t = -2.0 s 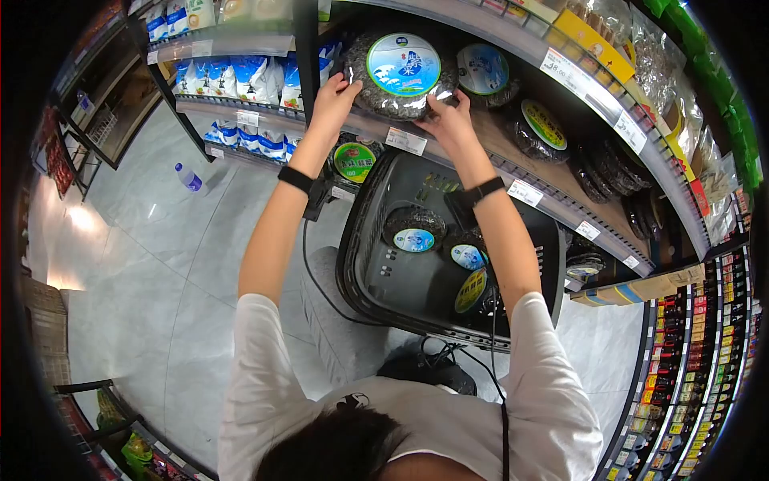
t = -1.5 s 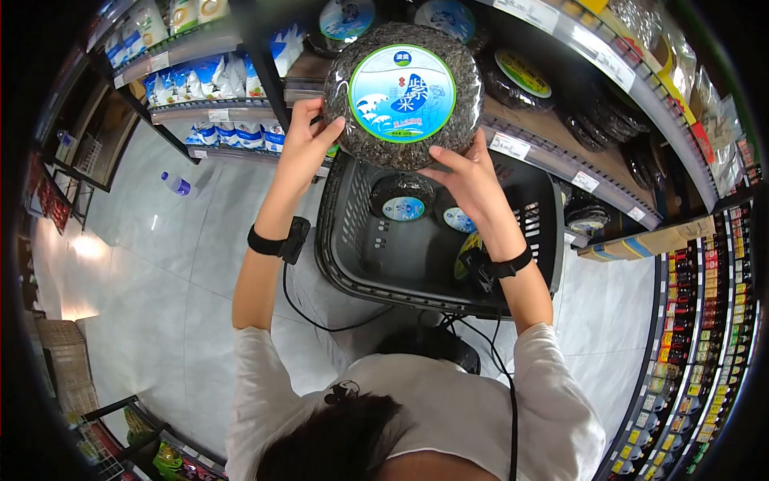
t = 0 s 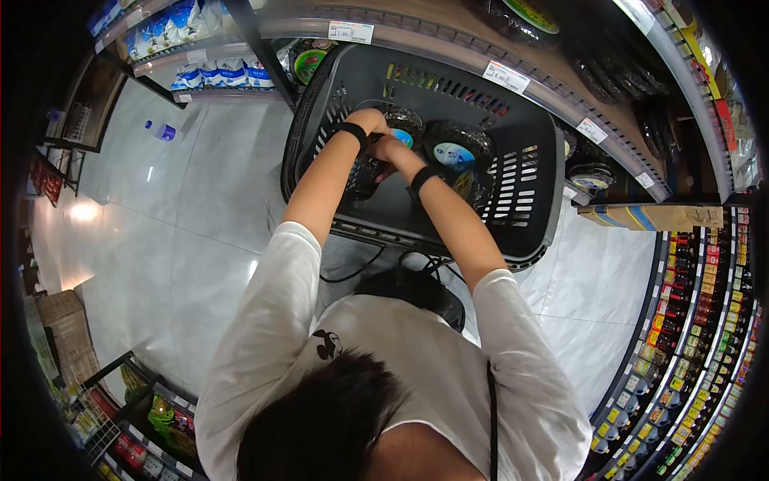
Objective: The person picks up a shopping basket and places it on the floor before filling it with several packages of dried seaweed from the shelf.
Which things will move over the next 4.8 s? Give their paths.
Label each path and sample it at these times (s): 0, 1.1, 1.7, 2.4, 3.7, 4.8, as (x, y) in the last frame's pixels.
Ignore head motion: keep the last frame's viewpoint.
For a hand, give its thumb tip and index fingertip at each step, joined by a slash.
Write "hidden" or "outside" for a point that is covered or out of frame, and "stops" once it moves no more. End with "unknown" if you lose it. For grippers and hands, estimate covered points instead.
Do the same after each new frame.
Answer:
round seaweed pack with light blue label: (368, 166) (363, 173) (365, 179) (385, 170) stops
round seaweed pack with blue and green label: hidden hidden hidden (645, 65) (646, 72) (614, 101)
left hand: (399, 135)/(372, 132) (371, 146)/(368, 146) (384, 138)/(383, 136) (467, 150)/(467, 148) (631, 66)/(622, 38) (574, 92)/(553, 68)
right hand: (358, 165)/(362, 152) (347, 180)/(356, 170) (373, 163)/(379, 156) (475, 110)/(473, 111) (659, 78)/(665, 80) (607, 141)/(614, 134)

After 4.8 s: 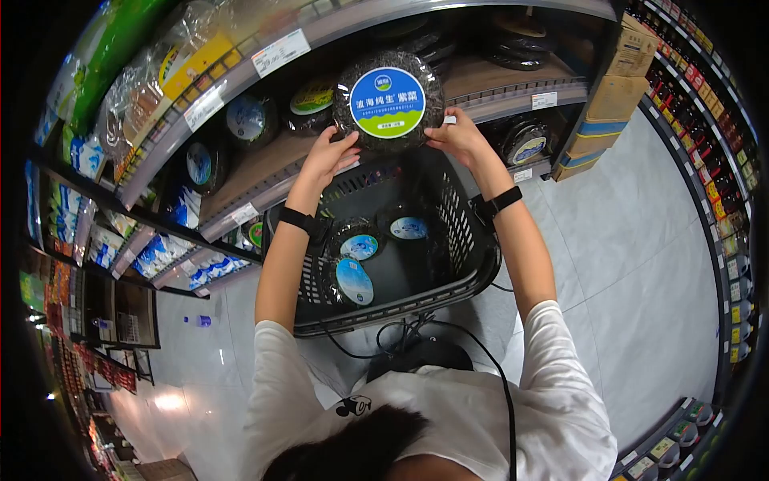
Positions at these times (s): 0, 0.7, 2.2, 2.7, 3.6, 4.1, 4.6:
round seaweed pack with blue and green label: (388, 101) (360, 164) (390, 299) (390, 298) (399, 298) stops
left hand: (357, 135)/(345, 129) (335, 205)/(328, 184) (377, 293)/(373, 292) (374, 295)/(377, 297) (376, 246)/(379, 243) (355, 206)/(361, 200) (414, 118)/(417, 106)
right hand: (427, 130)/(440, 111) (392, 172)/(405, 154) (395, 298)/(390, 288) (395, 303)/(389, 289) (352, 205)/(352, 191) (360, 149)/(367, 124) (453, 93)/(461, 78)

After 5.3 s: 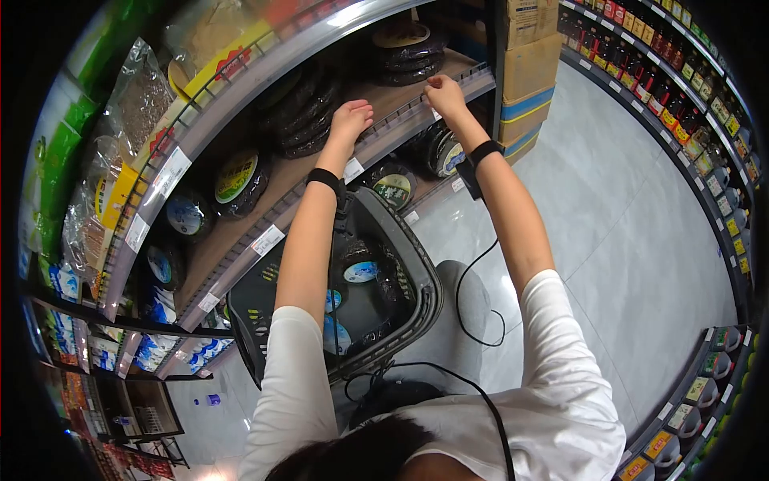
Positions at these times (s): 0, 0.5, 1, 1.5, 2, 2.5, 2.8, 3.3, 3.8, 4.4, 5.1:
round purple seaweed pack with yellow and red label: (404, 40) (403, 39) (409, 40) (402, 47) (394, 51) (396, 75) (422, 99) (412, 149) (317, 278) (339, 313) (343, 328)
left hand: (366, 109)/(367, 103) (371, 67)/(369, 60) (388, 64)/(384, 55) (395, 78)/(388, 70) (402, 84)/(390, 78) (414, 115)/(414, 114) (416, 137)/(413, 146) (372, 176)/(362, 162) (299, 305)/(287, 277) (340, 355)/(335, 344) (340, 351)/(358, 342)
right hand: (425, 87)/(430, 78) (416, 57)/(421, 40) (419, 68)/(417, 59) (417, 65)/(415, 66) (417, 66)/(415, 66) (432, 78)/(443, 73) (452, 126)/(469, 111) (453, 170)/(458, 147) (338, 283)/(330, 262) (346, 320)/(354, 304) (350, 333)/(348, 320)

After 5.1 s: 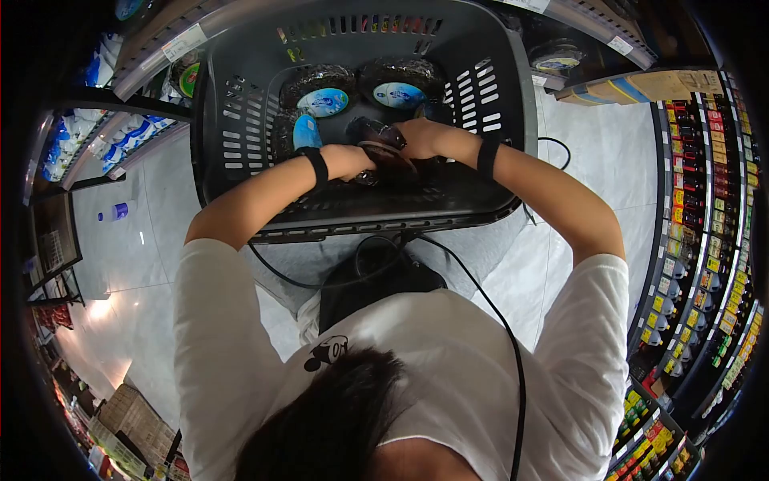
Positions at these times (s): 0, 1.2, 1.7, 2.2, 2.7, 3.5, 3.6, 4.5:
round seaweed pack with blue and green label: (364, 177) (352, 158) (357, 153) (359, 156) (355, 155) (351, 159) (346, 159) (343, 161)
round purple seaweed pack with yellow and red label: (383, 146) (350, 183) (354, 178) (356, 178) (355, 184) (375, 176) stops
left hand: (347, 173)/(374, 170) (342, 156)/(361, 147) (348, 155)/(360, 145) (345, 167)/(357, 144) (348, 162)/(370, 136) (346, 173)/(359, 134) (348, 165)/(350, 127) (362, 149)/(351, 134)
right hand: (400, 158)/(395, 139) (372, 175)/(367, 175) (366, 174)/(366, 172) (387, 176)/(381, 169) (362, 181)/(347, 173) (391, 167)/(373, 168) (395, 147)/(379, 142) (439, 105)/(427, 92)

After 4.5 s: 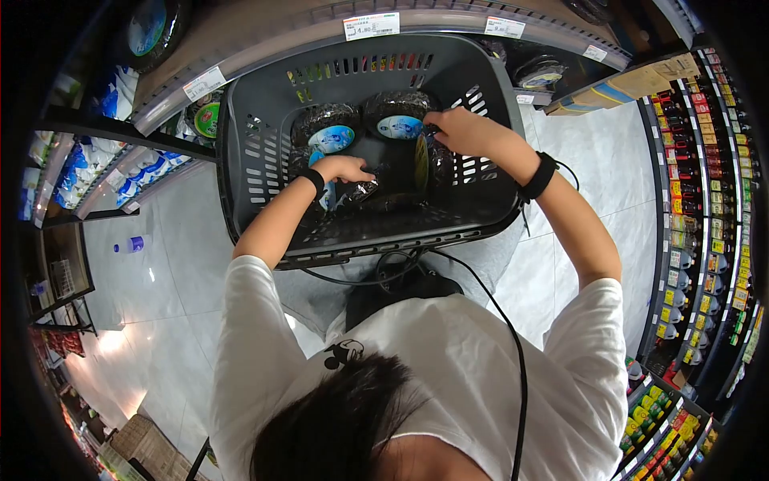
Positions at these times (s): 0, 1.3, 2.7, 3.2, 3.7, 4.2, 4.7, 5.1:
left hand: (374, 181)/(362, 167) (296, 11)/(300, 0) outside outside (279, 64)/(286, 54) outside outside outside
right hand: (441, 136)/(429, 125) (321, 13)/outside outside outside (493, 56)/(494, 41) outside outside outside

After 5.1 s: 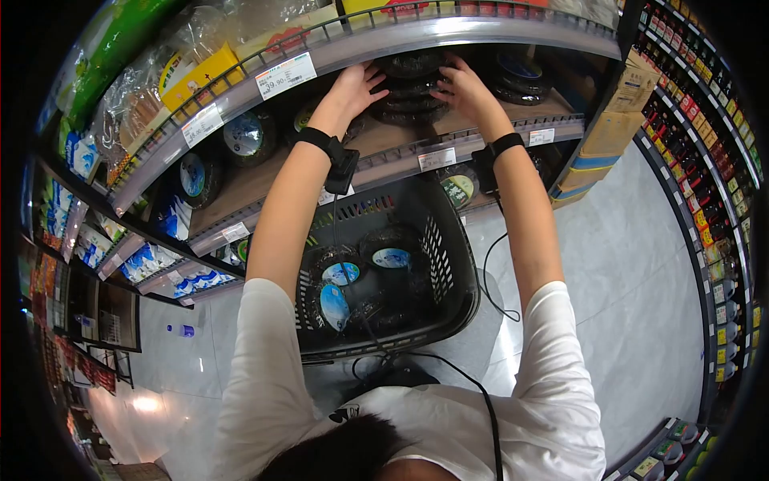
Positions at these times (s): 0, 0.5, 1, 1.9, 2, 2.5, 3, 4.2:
round seaweed pack with blue and green label: (411, 65) (411, 85) (397, 111) (377, 263) (377, 266) (379, 292) (361, 310) (358, 305)
left hand: (368, 53)/(374, 57) (351, 99)/(371, 97) (345, 135)/(346, 131) (347, 298)/(347, 284) (347, 304)/(347, 290) (368, 304)/(364, 287) (363, 321)/(362, 308) (342, 295)/(348, 289)
right hand: (440, 71)/(445, 56) (453, 73)/(451, 84) (429, 122)/(446, 103) (404, 258)/(385, 236) (401, 261)/(384, 241) (384, 276)/(361, 269) (382, 304)/(375, 297) (389, 297)/(381, 294)

